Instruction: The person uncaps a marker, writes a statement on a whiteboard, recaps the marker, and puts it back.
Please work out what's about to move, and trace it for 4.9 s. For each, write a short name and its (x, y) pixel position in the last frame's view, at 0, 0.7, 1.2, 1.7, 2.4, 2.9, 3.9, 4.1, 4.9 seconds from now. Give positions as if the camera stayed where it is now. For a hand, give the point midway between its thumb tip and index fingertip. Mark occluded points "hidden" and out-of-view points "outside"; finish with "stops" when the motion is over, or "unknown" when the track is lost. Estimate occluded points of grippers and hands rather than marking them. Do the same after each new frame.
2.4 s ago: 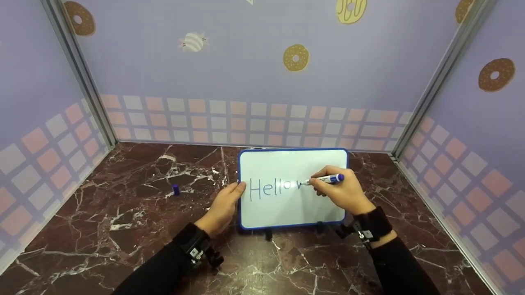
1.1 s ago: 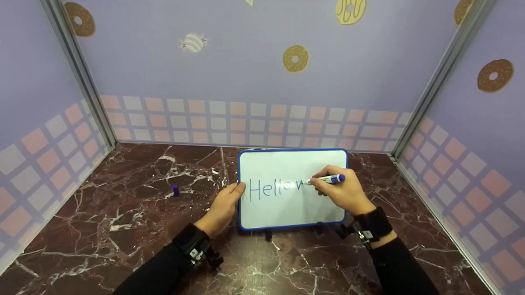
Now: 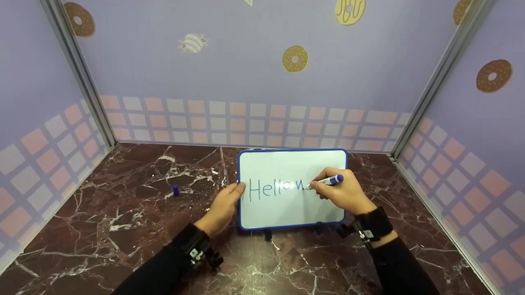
right hand: (309, 182) (311, 178) (312, 175) (312, 175) (316, 175) stops

